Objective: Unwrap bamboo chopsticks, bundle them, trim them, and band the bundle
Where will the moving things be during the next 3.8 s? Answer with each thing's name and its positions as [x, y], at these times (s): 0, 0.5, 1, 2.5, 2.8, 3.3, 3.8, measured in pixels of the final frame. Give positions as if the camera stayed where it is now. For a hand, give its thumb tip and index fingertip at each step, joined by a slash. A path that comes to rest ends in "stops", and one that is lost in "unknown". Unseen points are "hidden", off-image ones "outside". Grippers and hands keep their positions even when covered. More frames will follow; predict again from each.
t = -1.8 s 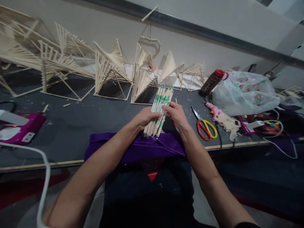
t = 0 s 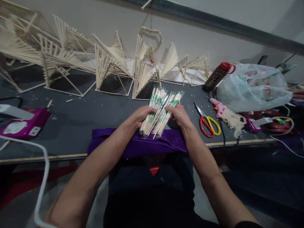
bundle of chopsticks in green-printed plastic wrappers: [160, 112] [161, 111] [157, 92] [104, 89] [88, 110] [93, 118] [93, 118]
few bare bamboo chopsticks: hidden hidden [157, 122] [151, 122] [174, 100] [181, 101] [165, 103]
left hand: [157, 113]/[160, 113] [160, 114]/[162, 111] [161, 101]/[160, 100] [113, 102]/[110, 100] [95, 114]/[90, 111] [141, 111]/[139, 105] [170, 101]/[168, 104]
right hand: [166, 108]/[167, 111] [165, 105]/[167, 108] [182, 96]/[184, 98] [160, 118]/[161, 119] [179, 106]/[179, 110] [183, 102]/[181, 107] [168, 107]/[167, 113]

